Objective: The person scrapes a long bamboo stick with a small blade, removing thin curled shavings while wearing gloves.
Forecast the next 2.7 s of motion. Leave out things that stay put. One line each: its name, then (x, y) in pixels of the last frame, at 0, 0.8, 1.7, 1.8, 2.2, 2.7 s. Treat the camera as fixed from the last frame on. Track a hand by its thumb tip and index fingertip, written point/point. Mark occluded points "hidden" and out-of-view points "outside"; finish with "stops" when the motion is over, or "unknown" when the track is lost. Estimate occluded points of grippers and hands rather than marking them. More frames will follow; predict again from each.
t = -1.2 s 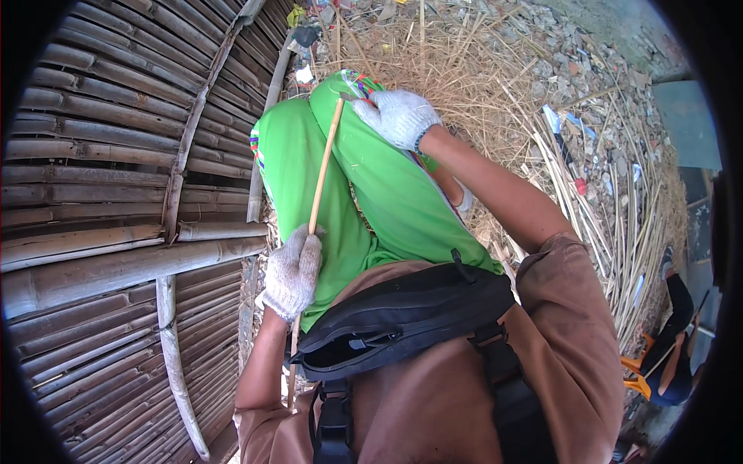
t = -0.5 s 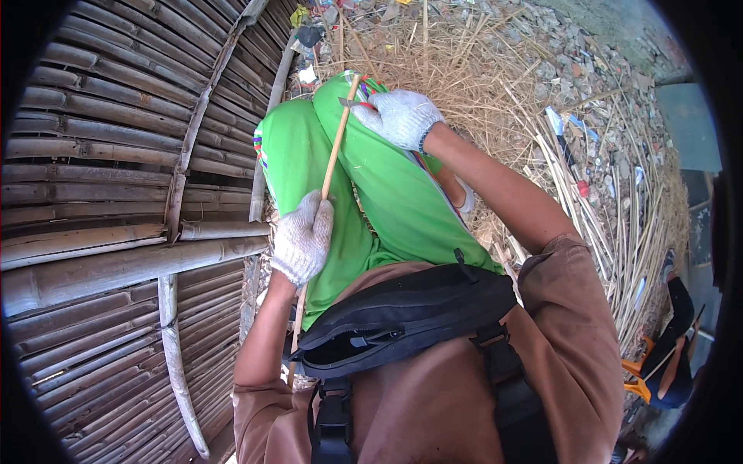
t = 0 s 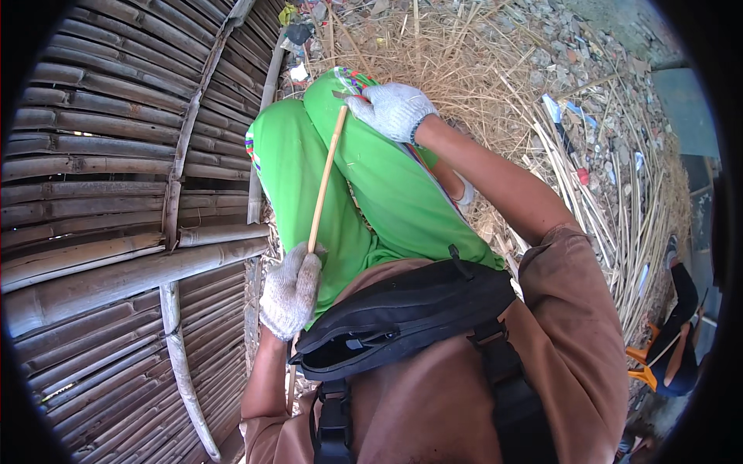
long thin bamboo stick: (311, 247) (315, 205) (318, 191) (316, 198) (312, 249) (317, 189)
left hand: (312, 250)/(318, 245) (316, 211)/(328, 215) (319, 198)/(321, 194) (318, 204)/(317, 198) (311, 253)/(315, 248) (316, 196)/(328, 202)

